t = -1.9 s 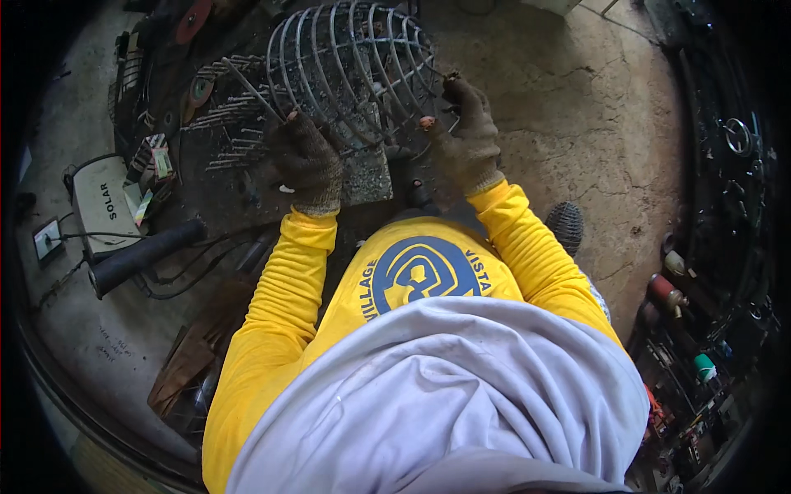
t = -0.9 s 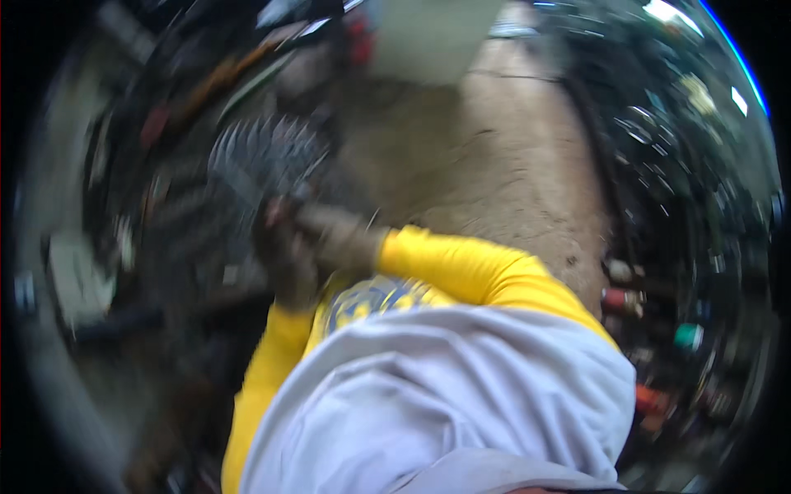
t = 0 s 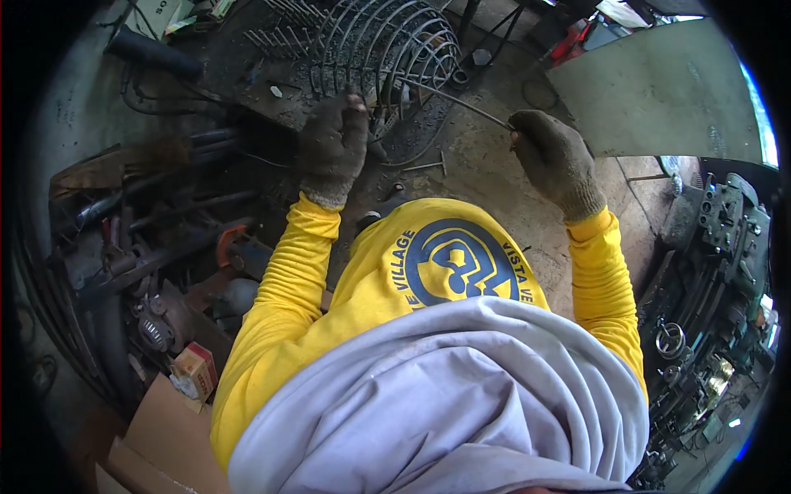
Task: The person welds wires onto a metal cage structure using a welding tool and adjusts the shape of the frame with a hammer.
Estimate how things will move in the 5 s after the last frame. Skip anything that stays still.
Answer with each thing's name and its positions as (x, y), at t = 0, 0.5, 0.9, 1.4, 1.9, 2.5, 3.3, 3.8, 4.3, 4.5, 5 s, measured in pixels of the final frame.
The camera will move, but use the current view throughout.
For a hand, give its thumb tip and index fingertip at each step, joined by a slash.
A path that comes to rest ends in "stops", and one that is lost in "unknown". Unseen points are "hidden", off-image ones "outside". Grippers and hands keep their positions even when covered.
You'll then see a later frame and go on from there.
domed metal wire cage: (386, 52) (386, 52) (386, 52) (384, 62) (380, 63) (391, 64) (379, 47) (379, 47) (398, 62) (402, 71) (392, 73)
thin curved metal rod: (455, 101) (470, 102) (474, 67) (437, 52) (411, 52) (415, 57) (314, 136) (275, 74) hidden hidden hidden
hammer with metal handle: outside outside outside outside outside outside outside (462, 59) (461, 127) (418, 158) (395, 165)
left hand: (362, 109)/(354, 95) (415, 128)/(403, 121) (398, 122)/(389, 123) (402, 122)/(383, 126) (418, 105)/(393, 122) (423, 106)/(392, 119) (322, 119)/(332, 113) (293, 86)/(300, 86) (346, 4)/outside (339, 7)/(329, 5) (345, 1)/outside
right hand: (519, 139)/(515, 122) (525, 124)/(526, 116) (540, 84)/(539, 75) (512, 69)/(499, 56) (480, 64)/(464, 52) (478, 66)/(461, 51) (453, 4)/outside outside (454, 169)/(465, 144) (419, 194)/(421, 168) (390, 193)/(399, 169)

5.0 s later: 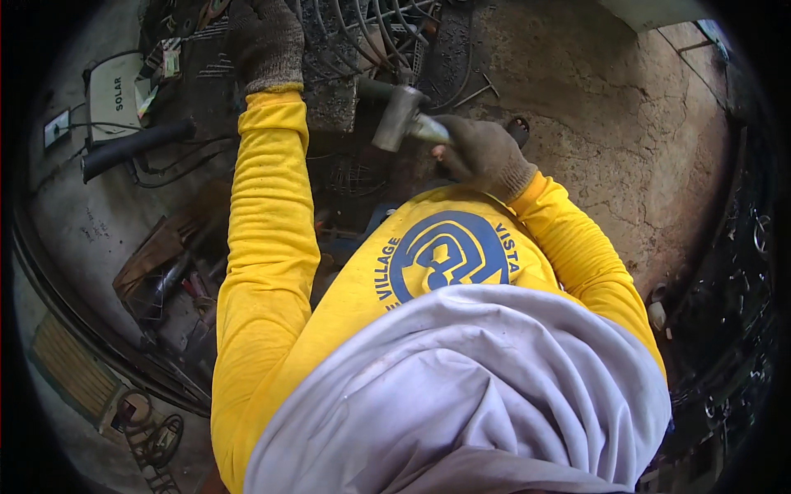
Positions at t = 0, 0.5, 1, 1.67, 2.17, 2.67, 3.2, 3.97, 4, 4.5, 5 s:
domed metal wire cage: (361, 27) (359, 28) (354, 25) (351, 28) (351, 25) (352, 25) (352, 28) (348, 30) (349, 29) (347, 25) (335, 6)
hammer with metal handle: (418, 125) (403, 125) (406, 112) (385, 162) (399, 126) (394, 136) (366, 155) (375, 141) (376, 141) (393, 140) (418, 138)
right hand: (434, 152)/(433, 121) (428, 138)/(438, 121) (420, 145)/(426, 125) (416, 157)/(423, 139) (425, 138)/(432, 118) (412, 157)/(416, 133) (391, 171)/(393, 148) (400, 152)/(408, 130) (400, 152)/(408, 130) (411, 161)/(419, 142) (435, 159)/(438, 140)

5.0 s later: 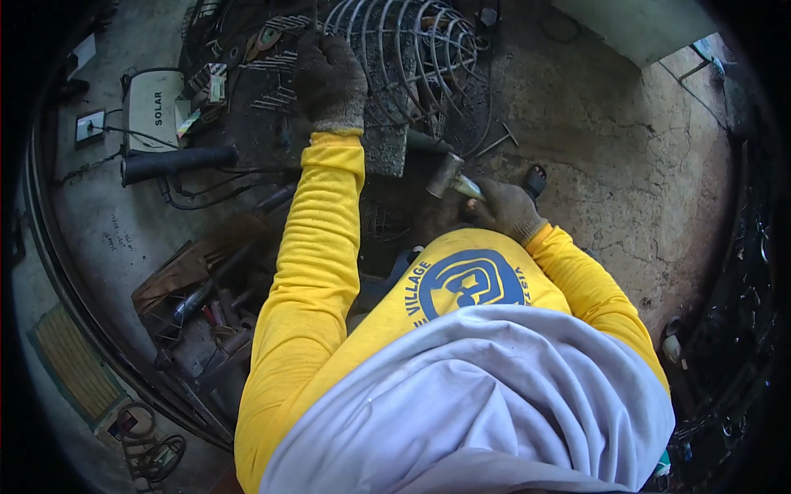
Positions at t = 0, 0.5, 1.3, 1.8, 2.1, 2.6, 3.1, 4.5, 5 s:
domed metal wire cage: (398, 56) (401, 64) (388, 65) (388, 67) (388, 68) (388, 66) (389, 64) (371, 69) (368, 79)
thin curved metal rod: (316, 22) (302, 19) (291, 34) (291, 32) (289, 32) (289, 32) (290, 29) (270, 48) (261, 58)
hammer with metal handle: (457, 183) (473, 167) (460, 131) (458, 159) (465, 147) (470, 158) (454, 175) (517, 161) (588, 191)
left hand: (330, 35)/(318, 30) (323, 36)/(312, 33) (316, 42)/(301, 37) (316, 40)/(301, 38) (318, 38)/(302, 38) (315, 39)/(297, 40) (314, 35)/(300, 40) (291, 53)/(291, 50) (283, 64)/(284, 60)
right hand: (470, 202)/(472, 185) (481, 191)/(483, 171) (480, 155)/(474, 128) (477, 176)/(473, 149) (482, 171)/(477, 140) (486, 177)/(482, 147) (478, 175)/(471, 149) (525, 180)/(524, 167) (582, 199)/(588, 206)

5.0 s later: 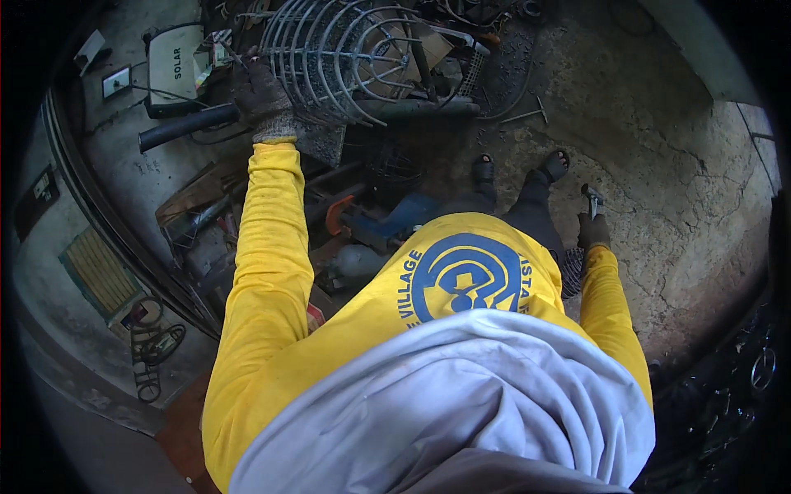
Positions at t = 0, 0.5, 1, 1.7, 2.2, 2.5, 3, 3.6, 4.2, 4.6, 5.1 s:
domed metal wire cage: (340, 59) (336, 66) (343, 69) (356, 71) (351, 71) (351, 70) (351, 58) (353, 65) (350, 74) (355, 73) (348, 68)
hammer with metal handle: (593, 204) (520, 132) (452, 119) (455, 96) (475, 107) (544, 140) (494, 155) (423, 149) (401, 132) (397, 141) (404, 159)
left hand: (251, 58)/(257, 49) (246, 63)/(252, 54) (252, 56)/(255, 51) (261, 50)/(263, 48) (260, 52)/(264, 51) (263, 51)/(267, 48) (273, 45)/(275, 41) (270, 40)/(272, 32) (268, 39)/(277, 37) (270, 39)/(279, 37) (269, 41)/(272, 34)
right hand: (581, 210)/(588, 219) (526, 155)/(526, 142) (461, 143)/(460, 129) (469, 121)/(462, 123) (490, 127)/(481, 131) (548, 156)/(542, 157) (513, 166)/(522, 147) (461, 160)/(463, 152) (417, 144)/(416, 134) (424, 147)/(417, 134) (434, 171)/(444, 160)

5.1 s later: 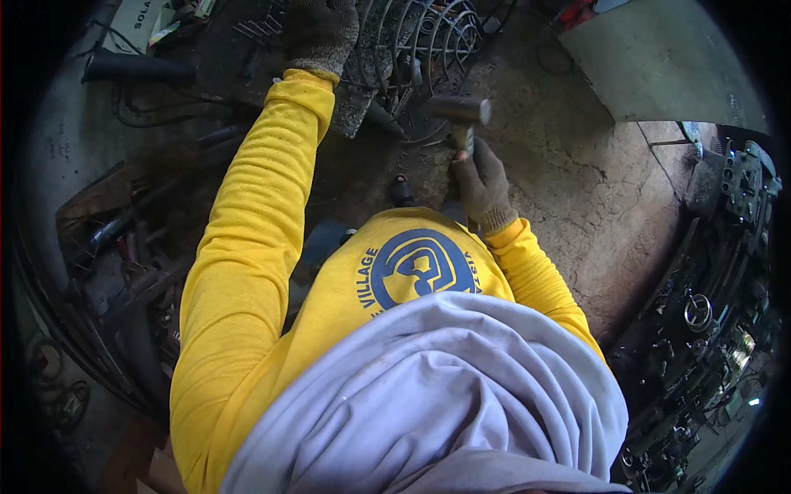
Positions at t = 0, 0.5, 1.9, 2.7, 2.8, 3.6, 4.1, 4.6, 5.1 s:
domed metal wire cage: (408, 37) (395, 25) (404, 32) (399, 22) stops
thin curved metal rod: hidden (276, 11) (343, 6) (229, 118) (252, 128) (434, 73) (484, 64) (493, 60) (466, 41)
hammer with metal handle: (461, 127) (428, 125) (463, 105) (287, 89) (286, 92) (331, 91) stops
left hand: outside (287, 26)/(285, 19) (340, 23)/(326, 17) (249, 135)/(251, 119) (265, 147)/(264, 128) (455, 115)/(452, 87) (518, 95)/(512, 81) (519, 109)/(514, 94) (521, 73)/(513, 59)
right hand: (455, 153)/(451, 149) (436, 152)/(436, 141) (460, 124)/(440, 123) (317, 105)/(310, 84) (323, 109)/(314, 87) (475, 162)/(465, 130) (529, 141)/(510, 125) (545, 100)/(532, 101) (521, 86)/(509, 75)

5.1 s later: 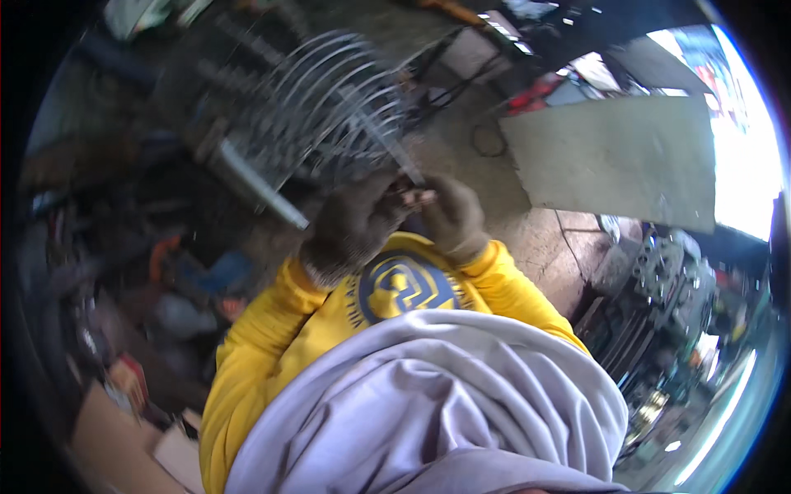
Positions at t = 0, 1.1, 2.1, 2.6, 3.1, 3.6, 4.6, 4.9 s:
thin curved metal rod: (386, 141) (585, 137) (561, 57) (456, 113) (407, 122) (402, 124) (375, 121) (377, 122)
welding electrode holder: hidden outside (523, 61) (290, 202) (287, 245) (290, 240) (270, 173) (303, 196)
left hand: (414, 196)/(415, 176) (539, 26)/(518, 10) (533, 128)/(523, 103) (324, 239)/(315, 211) (301, 264)/(311, 242) (347, 242)/(324, 231) (314, 189)/(298, 179) (342, 215)/(321, 198)
right hand: (420, 195)/(414, 181) (580, 164)/(569, 158) (552, 116)/(536, 114) (499, 154)/(490, 142) (469, 150)/(461, 134) (465, 149)/(456, 132) (441, 153)/(432, 131) (445, 153)/(430, 130)

